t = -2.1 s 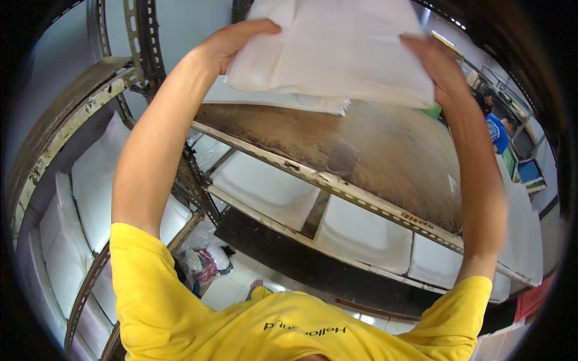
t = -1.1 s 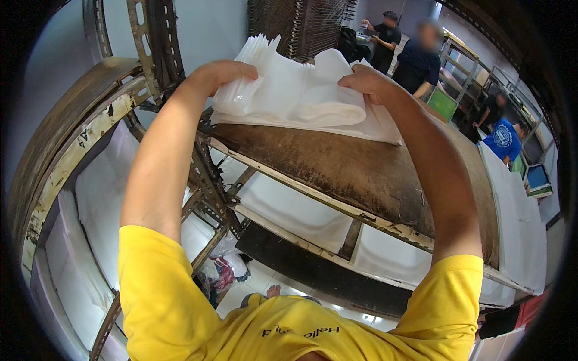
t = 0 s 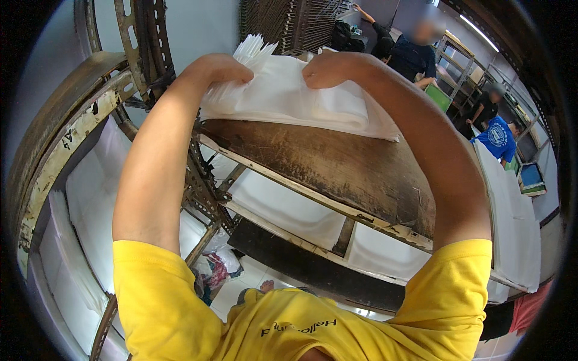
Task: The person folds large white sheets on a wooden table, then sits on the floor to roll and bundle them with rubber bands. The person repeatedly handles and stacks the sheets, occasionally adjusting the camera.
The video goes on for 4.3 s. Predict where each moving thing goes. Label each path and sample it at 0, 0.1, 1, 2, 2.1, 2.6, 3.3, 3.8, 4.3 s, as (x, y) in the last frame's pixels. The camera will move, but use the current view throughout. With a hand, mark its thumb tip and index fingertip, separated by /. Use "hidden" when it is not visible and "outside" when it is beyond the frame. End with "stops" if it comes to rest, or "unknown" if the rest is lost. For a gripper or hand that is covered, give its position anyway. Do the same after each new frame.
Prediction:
stack of white plastic sheets: (284, 88) (287, 89) (292, 91) (304, 93) stops
right hand: (306, 87)/(310, 81) (311, 81)/(317, 75) (315, 92)/(305, 84) (363, 46)/(371, 68) (375, 31)/(370, 67) (365, 77)/(374, 76) (359, 81)/(353, 84) (351, 75)/(346, 81) (353, 73)/(341, 75)

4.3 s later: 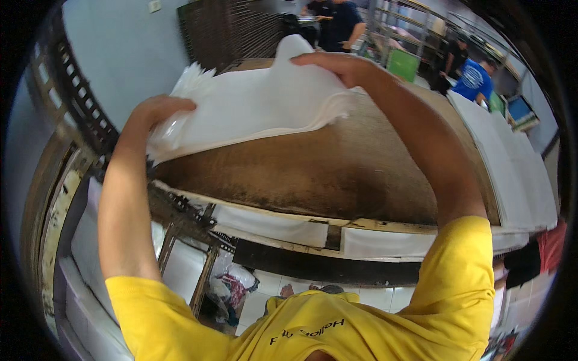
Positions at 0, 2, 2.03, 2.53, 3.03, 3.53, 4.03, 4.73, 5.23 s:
stack of white plastic sheets: (248, 104) (250, 106) (250, 106) (273, 104) (279, 102) (277, 105) (273, 105) (288, 104) (291, 99)
left hand: (183, 115)/(175, 117) (189, 111)/(179, 109) (188, 111)/(178, 108) (215, 105)/(199, 104) (216, 107)/(204, 104) (214, 109)/(200, 104) (208, 107)/(194, 107) (260, 75)/(237, 73) (253, 92)/(236, 93)
right hand: (285, 68)/(279, 72) (310, 77)/(306, 69) (311, 77)/(308, 68) (347, 80)/(340, 76) (347, 80)/(337, 77) (350, 83)/(337, 74) (342, 81)/(335, 69) (337, 80)/(324, 79) (333, 64)/(330, 53)

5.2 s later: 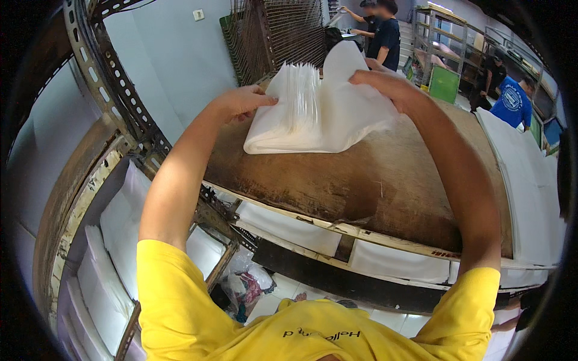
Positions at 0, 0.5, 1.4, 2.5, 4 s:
stack of white plastic sheets: (314, 110) (283, 117) (271, 104) (289, 328) (304, 345)
left hand: (279, 102)/(267, 102) (263, 85)/(268, 87) (266, 75)/(274, 76) (279, 319)/(290, 303) (295, 348)/(301, 333)
right hand: (350, 78)/(354, 67) (242, 102)/(261, 86) (225, 117)/(234, 91) (289, 345)/(326, 330) (295, 355)/(316, 346)

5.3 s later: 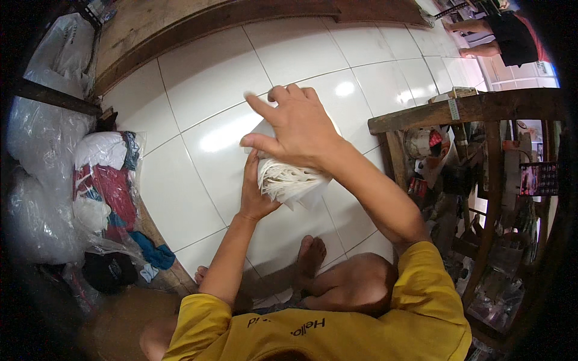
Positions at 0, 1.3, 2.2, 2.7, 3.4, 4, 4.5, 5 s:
stack of white plastic sheets: (294, 173) (290, 189) (260, 175) (266, 182) (279, 165) (283, 172) (279, 179) (262, 159)
left hand: (289, 191)/(262, 154) (276, 193)/(267, 175) (269, 189)/(244, 141) (269, 186)/(244, 135) (269, 187)/(251, 146) (279, 192)/(271, 146) (274, 186)/(266, 157) (243, 174)/(240, 157)
right hand: (247, 144)/(257, 91) (285, 172)/(268, 165) (243, 187)/(232, 112) (222, 200)/(205, 130) (247, 143)/(255, 73) (253, 149)/(276, 96) (277, 166)/(260, 151) (227, 188)/(241, 106)

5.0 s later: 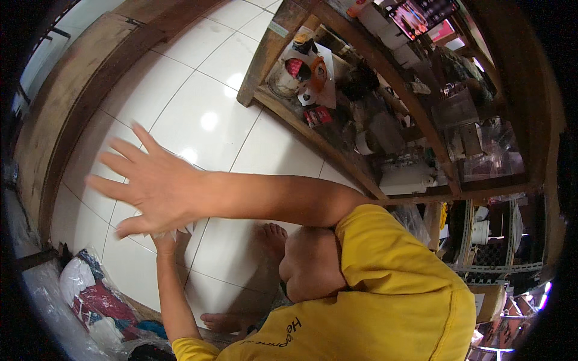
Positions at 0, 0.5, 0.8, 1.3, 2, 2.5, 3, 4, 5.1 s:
stack of white plastic sheets: (170, 198) (162, 193) (160, 201) (158, 207) (162, 190) (164, 188) (161, 189) (161, 186) (165, 183)
orange plastic packet: (318, 76) (318, 76) (318, 76) (329, 83) (248, 199) (249, 235) (254, 230) (256, 181) (225, 173)
bunch of tan rubber bands: hidden hidden hidden hidden hidden hidden hidden (264, 206) (242, 203)
left hand: (175, 218)/(163, 207) (178, 217)/(169, 205) (173, 229)/(166, 217) (174, 225)/(166, 211) (179, 220)/(165, 206) (179, 219)/(170, 203) (178, 216)/(168, 202) (180, 214)/(169, 198) (184, 214)/(170, 198)
right hand: (123, 242)/(91, 182) (183, 137)/(182, 111) (330, 55)/(327, 50) (331, 72)/(332, 69) (251, 217)/(242, 207) (296, 273)/(289, 267) (320, 295)/(318, 288) (259, 187)/(259, 170) (248, 164)/(255, 141)

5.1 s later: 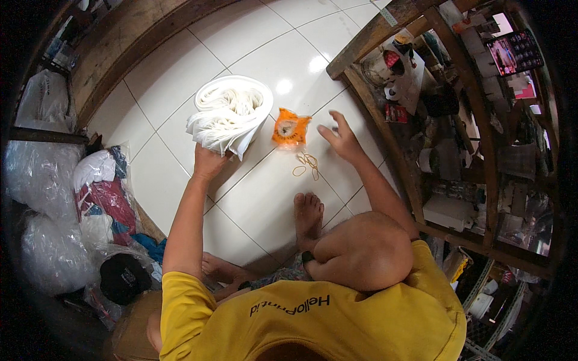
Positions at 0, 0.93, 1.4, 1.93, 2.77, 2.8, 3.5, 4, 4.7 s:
stack of white plastic sheets: (230, 115) (239, 114) (236, 115) (231, 116) (215, 123) (216, 123) (218, 120) (219, 117) (228, 112)
orange plastic packet: (291, 129) (305, 131) (313, 137) (363, 143) (427, 120) (427, 120) (418, 121) (422, 118) (316, 142)
left hand: (235, 150)/(229, 130) (238, 148)/(232, 127) (236, 148)/(229, 126) (231, 150)/(229, 132) (221, 155)/(218, 142) (221, 156)/(218, 143) (224, 153)/(218, 136) (225, 150)/(221, 132) (229, 149)/(226, 128)
right hand: (317, 129)/(330, 113) (309, 125)/(312, 120) (321, 129)/(329, 129) (382, 126)/(383, 127) (424, 104)/(420, 110) (425, 104)/(420, 109) (443, 108)/(429, 107) (434, 125)/(440, 120) (334, 141)/(341, 146)

